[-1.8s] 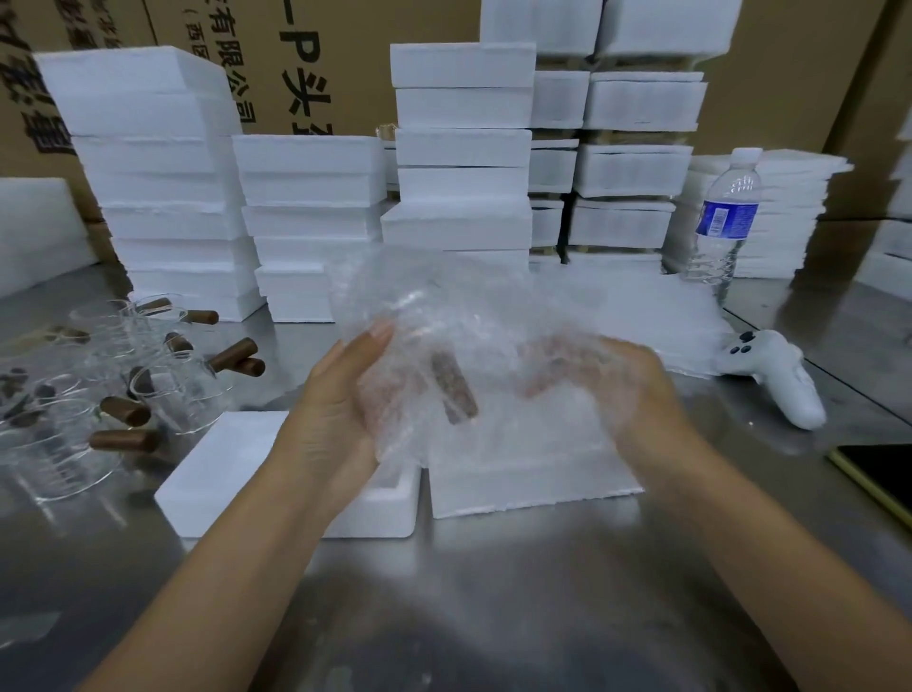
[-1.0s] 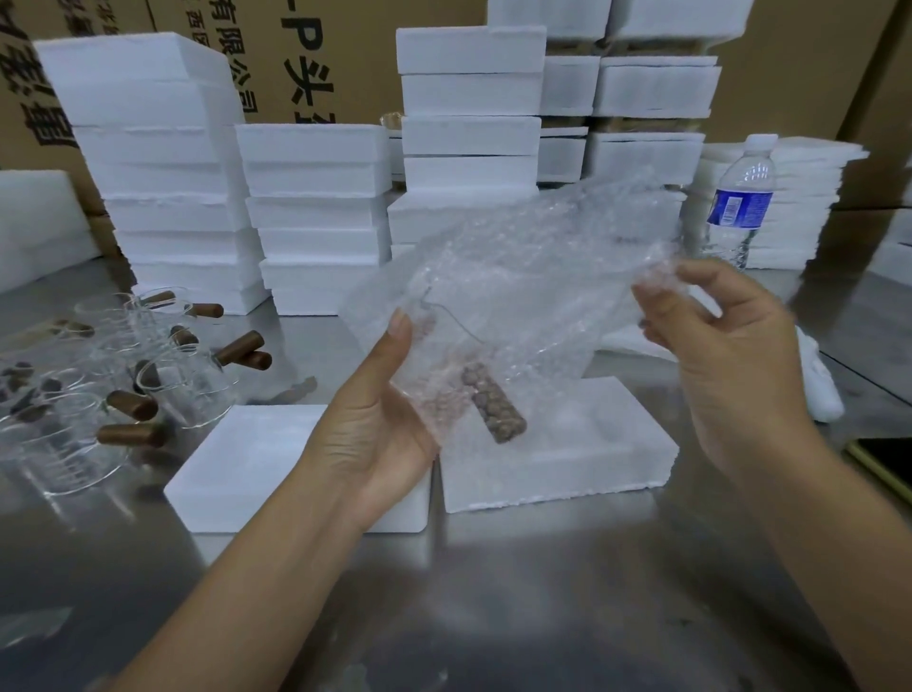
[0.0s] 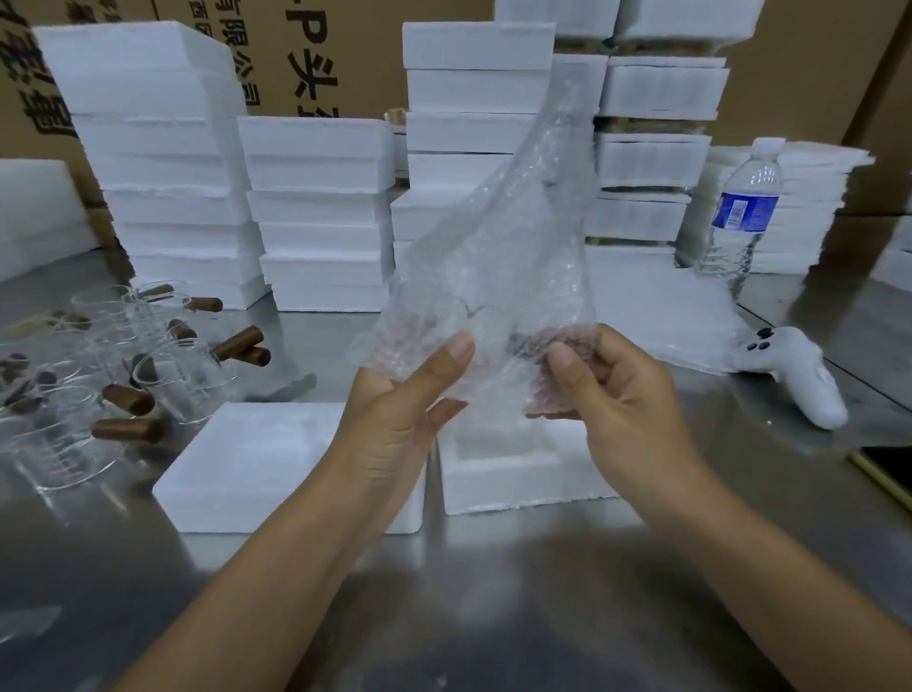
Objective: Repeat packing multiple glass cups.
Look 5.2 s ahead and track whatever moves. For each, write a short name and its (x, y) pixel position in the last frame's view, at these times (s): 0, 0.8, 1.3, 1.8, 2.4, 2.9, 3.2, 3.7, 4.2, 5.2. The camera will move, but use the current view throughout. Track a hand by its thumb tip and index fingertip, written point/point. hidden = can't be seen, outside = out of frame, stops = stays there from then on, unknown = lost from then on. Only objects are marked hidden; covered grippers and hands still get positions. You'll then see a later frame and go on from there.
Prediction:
glass cup with wooden handle: (459, 342) (500, 398) (509, 398) (498, 397) (516, 424) (486, 410) (495, 401) (477, 377) (531, 372) (504, 417)
clear bubble wrap bag: (492, 285) (510, 326) (519, 353) (505, 365) (530, 410) (486, 400) (498, 391) (489, 368) (534, 369) (504, 411)
left hand: (495, 348)/(462, 299) (551, 441)/(497, 391) (566, 448)/(528, 330) (553, 441)/(532, 356) (562, 470)/(552, 375) (564, 454)/(498, 311) (565, 449)/(492, 303) (528, 415)/(458, 312) (471, 402)/(462, 329) (407, 405)/(396, 364)
right hand: (550, 348)/(530, 342) (580, 326)/(565, 343) (546, 373)/(508, 378) (549, 381)/(534, 358) (546, 394)/(568, 347) (516, 381)/(483, 403) (549, 358)/(499, 350) (565, 335)/(558, 347) (600, 320)/(594, 334) (629, 366)/(634, 341)

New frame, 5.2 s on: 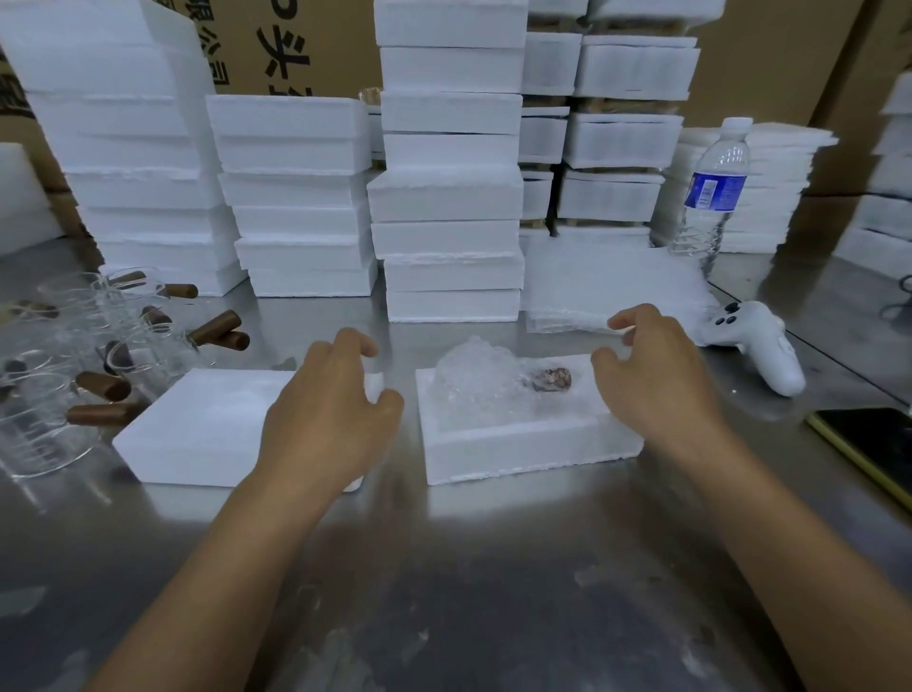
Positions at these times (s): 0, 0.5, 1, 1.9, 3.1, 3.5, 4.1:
white foam box lid: (235, 425) (250, 385) (292, 277) (511, 348) (516, 377) stops
white foam box base: (527, 425) (527, 425) (527, 425) (527, 425) (527, 425) (516, 458) (513, 451)
left hand: (387, 383)/(376, 343) (376, 342)/(370, 309) (207, 263)/(193, 236) (382, 323)/(397, 306) (403, 348)/(419, 356) (403, 348)/(423, 365) (418, 356)/(425, 378)
right hand: (602, 340)/(608, 317) (583, 358)/(590, 353) (574, 362)/(575, 373) (609, 300)/(594, 298) (579, 327)/(573, 350) (579, 323)/(560, 349) (582, 349)/(581, 385)

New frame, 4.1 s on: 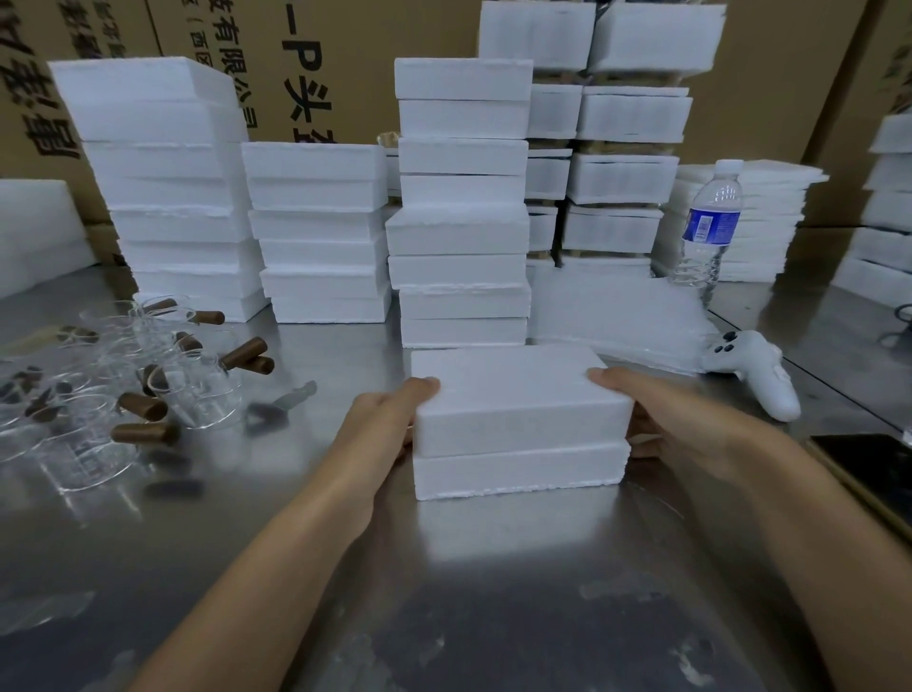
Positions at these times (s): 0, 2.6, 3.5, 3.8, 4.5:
white foam box lid: (522, 398) (468, 157) stops
white foam box base: (522, 469) (467, 198) stops
white foam box lid: (314, 160) hidden hidden hidden (489, 364)
white foam box base: (318, 195) hidden hidden hidden (491, 417)

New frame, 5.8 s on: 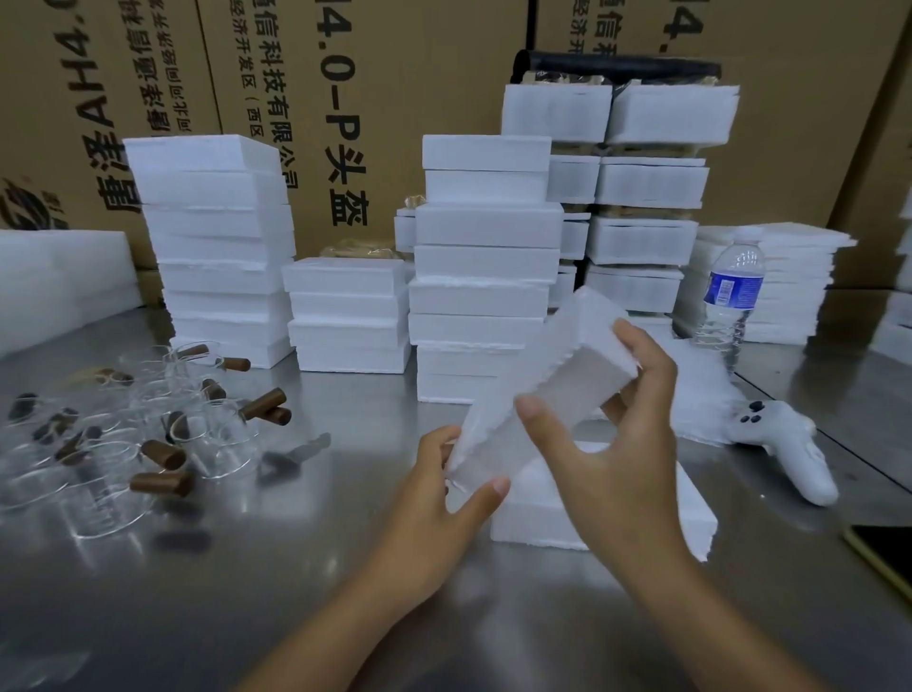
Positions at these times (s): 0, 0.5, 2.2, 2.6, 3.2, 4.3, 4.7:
white foam box lid: (542, 388) (419, 407) (431, 452) stops
glass cup with wooden handle: (217, 439) (217, 439) (222, 434) (401, 354) (502, 399) (401, 359) (337, 344)
clear bubble wrap bag: hidden hidden hidden hidden hidden (609, 296) (483, 441)
left hand: (503, 476)/(474, 429) (418, 450)/(397, 411) unknown
right hand: (510, 392)/(610, 315) (409, 433)/(426, 361) (260, 405)/(268, 408) (441, 352)/(433, 355) (538, 402)/(528, 401) (638, 277)/(635, 292) (472, 478)/(477, 484)

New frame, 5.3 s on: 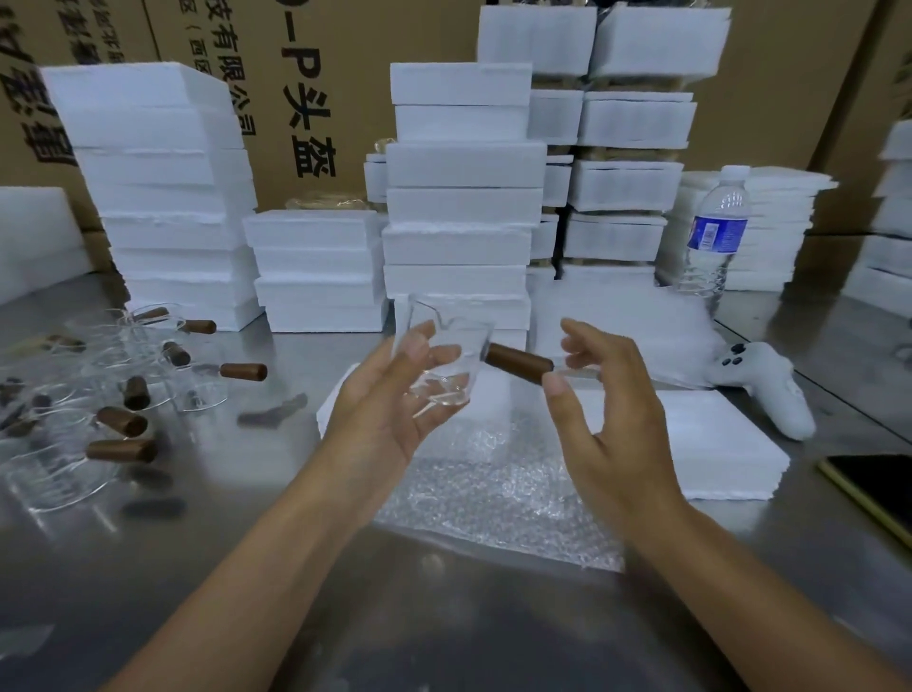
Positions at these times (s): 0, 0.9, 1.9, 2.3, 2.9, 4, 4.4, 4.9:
glass cup with wooden handle: (440, 350) (581, 293) (567, 300) (562, 305) (561, 309) (535, 339) (505, 371) (503, 355)
clear bubble wrap bag: (499, 478) (493, 464) (441, 417) (419, 422) (414, 432) (439, 397) (459, 394) (463, 378)
left hand: (437, 333)/(440, 321) (563, 465)/(539, 418) (456, 385)/(456, 396) (466, 429)/(468, 433) (501, 434)/(496, 418) (427, 348)/(437, 355) (456, 344)/(465, 350) (519, 384)/(516, 387)
right hand: (550, 371)/(547, 325) (628, 338)/(610, 334) (608, 344)/(590, 343) (604, 348)/(586, 348) (603, 349)/(584, 352) (594, 361)/(588, 353) (572, 377)/(569, 369) (526, 404)/(520, 403)

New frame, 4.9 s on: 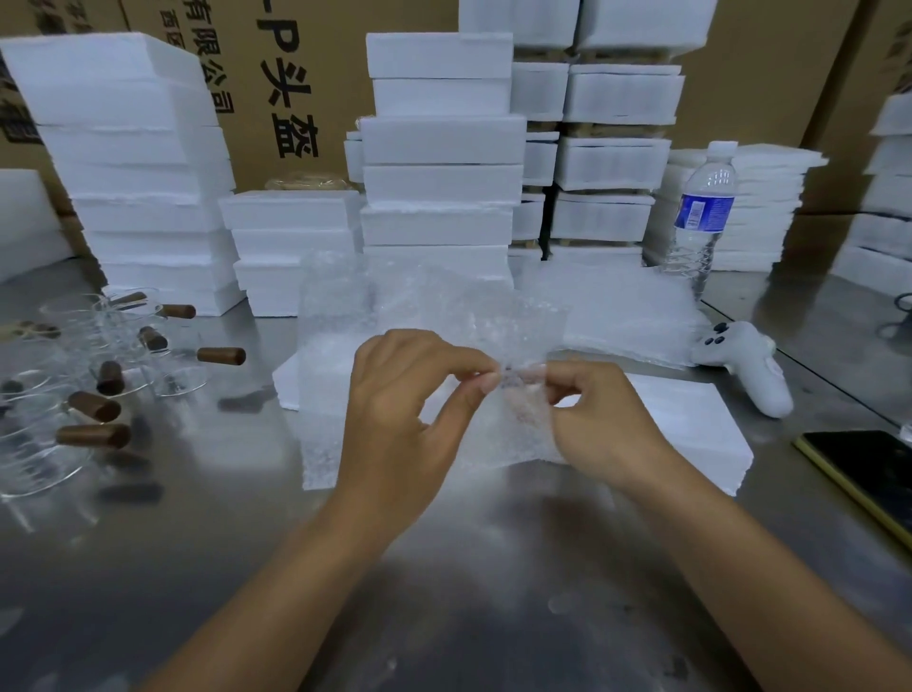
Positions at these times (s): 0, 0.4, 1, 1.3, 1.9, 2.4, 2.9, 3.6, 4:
glass cup with wooden handle: (477, 335) (491, 313) (501, 328) (463, 345) (444, 360) (375, 331) (382, 365) (375, 357) (418, 363)
clear bubble wrap bag: (428, 357) (459, 339) (479, 355) (484, 365) (481, 379) (423, 327) (460, 328) (424, 279) (462, 293)
left hand: (488, 362)/(486, 367) (522, 395)/(519, 392) (418, 356)/(417, 302) (433, 362)/(426, 315) (447, 355)/(451, 338) (356, 315)/(406, 315) (380, 326)/(419, 316) (362, 341)/(386, 308) (419, 345)/(435, 318)
right hand: (501, 384)/(494, 384) (501, 403)/(504, 404) (534, 430)/(520, 440) (541, 439)/(558, 445) (490, 419)/(474, 421) (551, 357)/(522, 278) (581, 298)/(582, 308) (524, 341)/(534, 309) (488, 367)/(494, 362)

